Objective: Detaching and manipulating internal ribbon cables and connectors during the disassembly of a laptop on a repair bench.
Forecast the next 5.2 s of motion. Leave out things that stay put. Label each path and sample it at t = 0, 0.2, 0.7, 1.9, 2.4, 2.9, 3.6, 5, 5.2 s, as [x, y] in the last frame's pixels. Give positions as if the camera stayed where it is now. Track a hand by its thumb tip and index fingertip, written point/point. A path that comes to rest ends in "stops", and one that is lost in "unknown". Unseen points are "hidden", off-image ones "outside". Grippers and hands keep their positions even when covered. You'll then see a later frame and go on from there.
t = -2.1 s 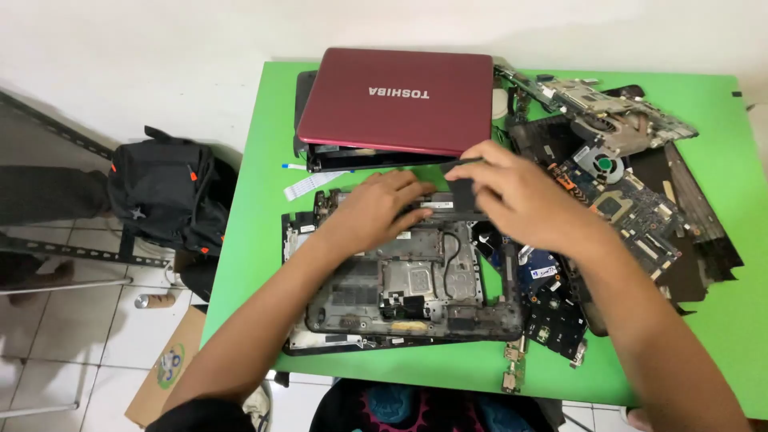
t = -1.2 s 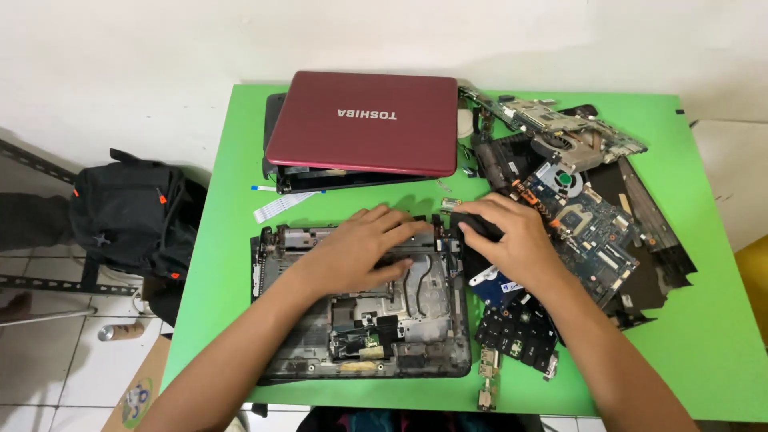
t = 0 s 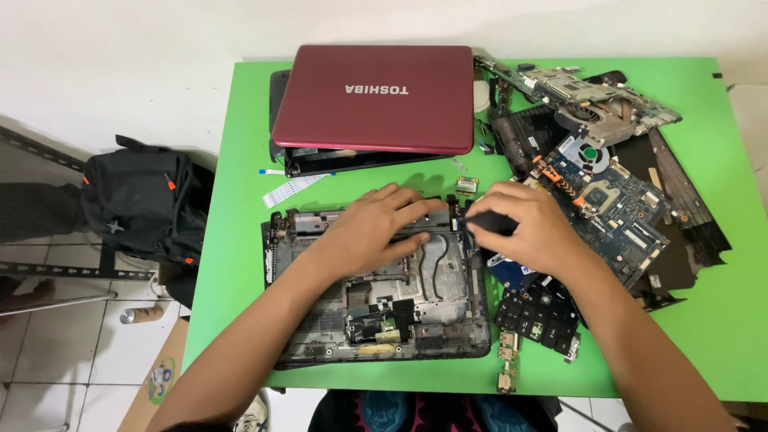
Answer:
small black cloth: [492, 223] [492, 223] [491, 221] [488, 229] [489, 235] [493, 226] [524, 198] [487, 227] [484, 233]
right hand: [471, 225]/[470, 216] [470, 225]/[467, 218] [472, 222]/[466, 212] [474, 244]/[470, 223] [477, 271]/[471, 219] [476, 256]/[470, 207] [535, 165]/[509, 165] [469, 223]/[457, 212] [467, 231]/[465, 223]

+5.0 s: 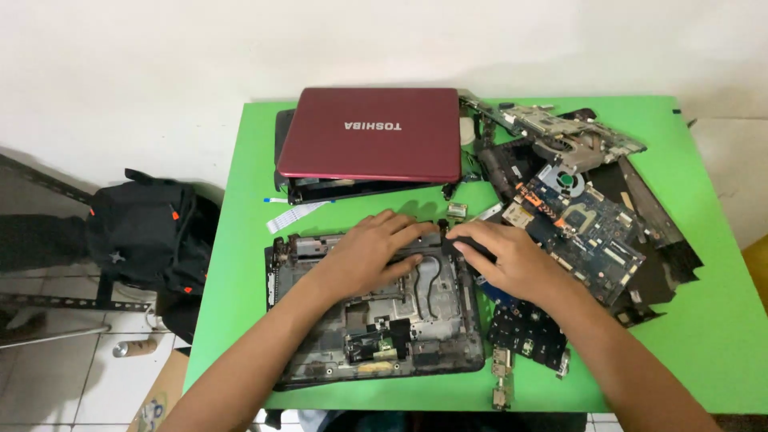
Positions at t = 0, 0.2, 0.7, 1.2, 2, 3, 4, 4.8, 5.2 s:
right hand: [459, 245]/[447, 236] [457, 253]/[456, 246] [460, 264]/[465, 261] [461, 262]/[468, 261] [452, 249]/[447, 248] [450, 242]/[449, 235] [461, 244]/[452, 242] [459, 256]/[457, 253] [457, 254]/[456, 247]

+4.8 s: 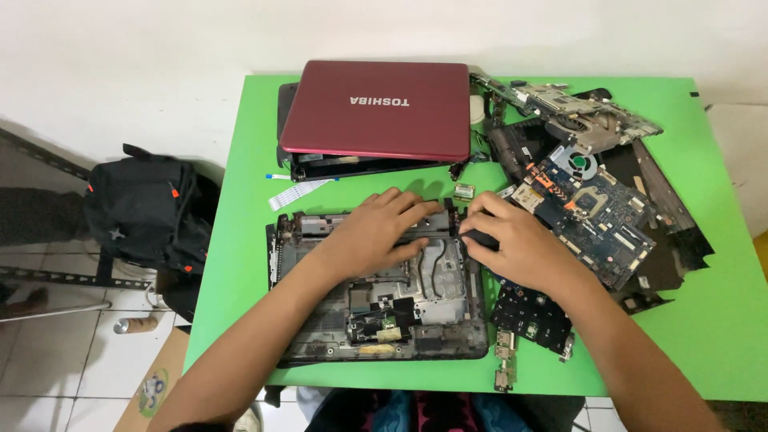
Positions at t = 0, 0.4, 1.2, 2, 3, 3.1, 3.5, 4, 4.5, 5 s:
small black cloth: [481, 239] [481, 237] [467, 221] hidden [470, 252] [471, 249] [477, 252] [470, 261] [477, 289] [478, 270]
left hand: [424, 244]/[437, 210] [424, 243]/[438, 210] [425, 242]/[437, 229] stops
right hand: [466, 237]/[464, 234] [464, 234]/[463, 228] [464, 230]/[466, 233] [470, 242]/[460, 245] [470, 254]/[461, 244] [468, 247]/[461, 241] [469, 253]/[458, 243] [475, 264]/[453, 246] [470, 296]/[455, 285] [474, 276]/[453, 259]

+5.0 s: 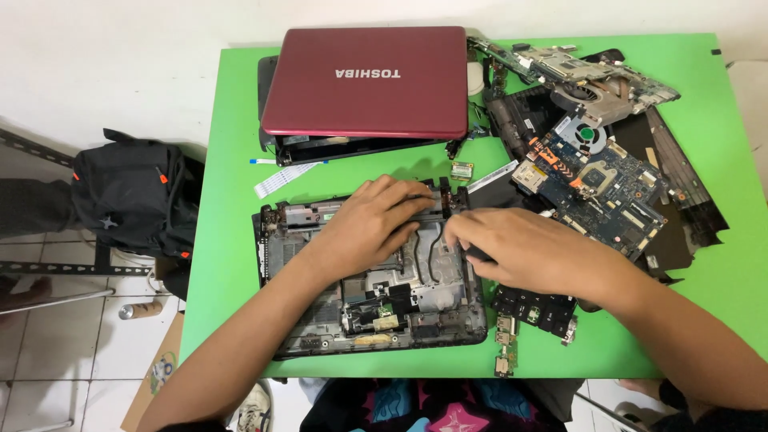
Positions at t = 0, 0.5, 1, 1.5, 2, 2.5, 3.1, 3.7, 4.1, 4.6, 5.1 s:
laptop bottom chassis: [372, 271] [372, 272] [371, 271] [371, 246] [369, 237] [373, 238] [374, 237] [369, 236] [370, 237] [372, 236] [349, 225]
small black cloth: [478, 253] [478, 289] [487, 281] [495, 244] [488, 240] [468, 236] [473, 256] [478, 275] [480, 264] [482, 248] [492, 252]
left hand: [418, 224]/[430, 206] [418, 224]/[430, 206] [420, 225]/[431, 209] [449, 291]/[457, 229] [444, 302]/[454, 223] [447, 297]/[456, 221] [448, 296]/[456, 222] [448, 292]/[455, 219] [448, 291]/[454, 221] [419, 223]/[427, 183] [375, 183]/[368, 144]
right hand: [473, 260]/[450, 242] [472, 299]/[456, 294] [474, 293]/[461, 290] [468, 250]/[449, 231] [471, 249]/[461, 230] [463, 262]/[468, 257] [467, 289]/[469, 283] [464, 285]/[474, 281] [479, 251]/[470, 240] [474, 254]/[466, 234] [473, 241]/[461, 233]

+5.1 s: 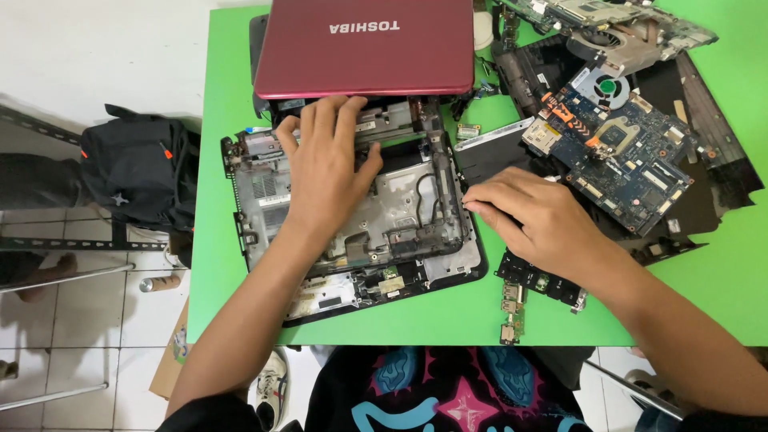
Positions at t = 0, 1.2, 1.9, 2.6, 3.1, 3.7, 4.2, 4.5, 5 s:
small black cloth: [494, 216] [440, 217] [446, 223] [446, 208] [452, 227] [449, 214] [442, 209] [444, 209] [448, 211]
left hand: [372, 148]/[362, 104] [428, 210]/[435, 198] stops
right hand: [475, 205]/[461, 197] [446, 228]/[443, 226] [452, 234]/[448, 230] [450, 233]/[455, 232] [455, 237]/[460, 238] [449, 239]/[456, 241] [447, 231]/[456, 231] [450, 233]/[458, 230] [452, 236]/[459, 236]

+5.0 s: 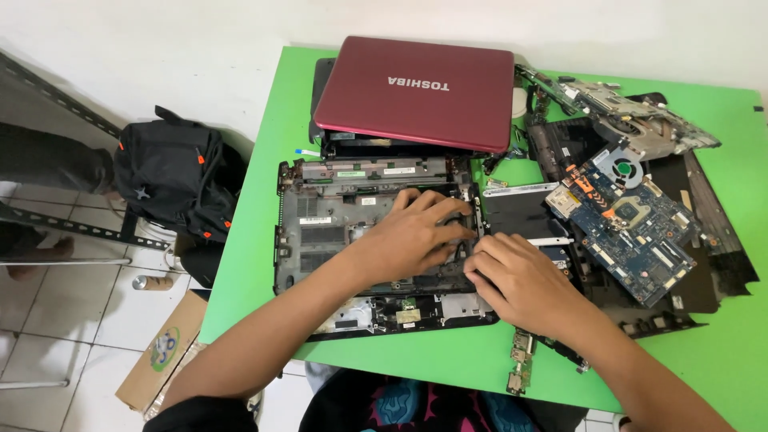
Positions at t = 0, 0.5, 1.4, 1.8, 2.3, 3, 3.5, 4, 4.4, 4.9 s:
small black cloth: [470, 253] [455, 254] [446, 257] [450, 256] [452, 256] hidden hidden hidden hidden hidden
left hand: [453, 248]/[462, 238] [455, 246]/[461, 237] [450, 243]/[465, 237] [451, 243]/[463, 236] [452, 244]/[466, 237] [437, 243]/[456, 224] [419, 244]/[426, 221] [418, 245]/[420, 220] [422, 231]/[424, 219] [424, 227]/[423, 212]
right hand: [471, 277]/[477, 278] [454, 278]/[458, 275] [444, 267]/[441, 263] [446, 273]/[449, 273] [451, 283]/[457, 283] [439, 282]/[443, 277] [426, 275]/[431, 274] [427, 282]/[427, 278] [423, 290]/[431, 294] [410, 281]/[438, 287]

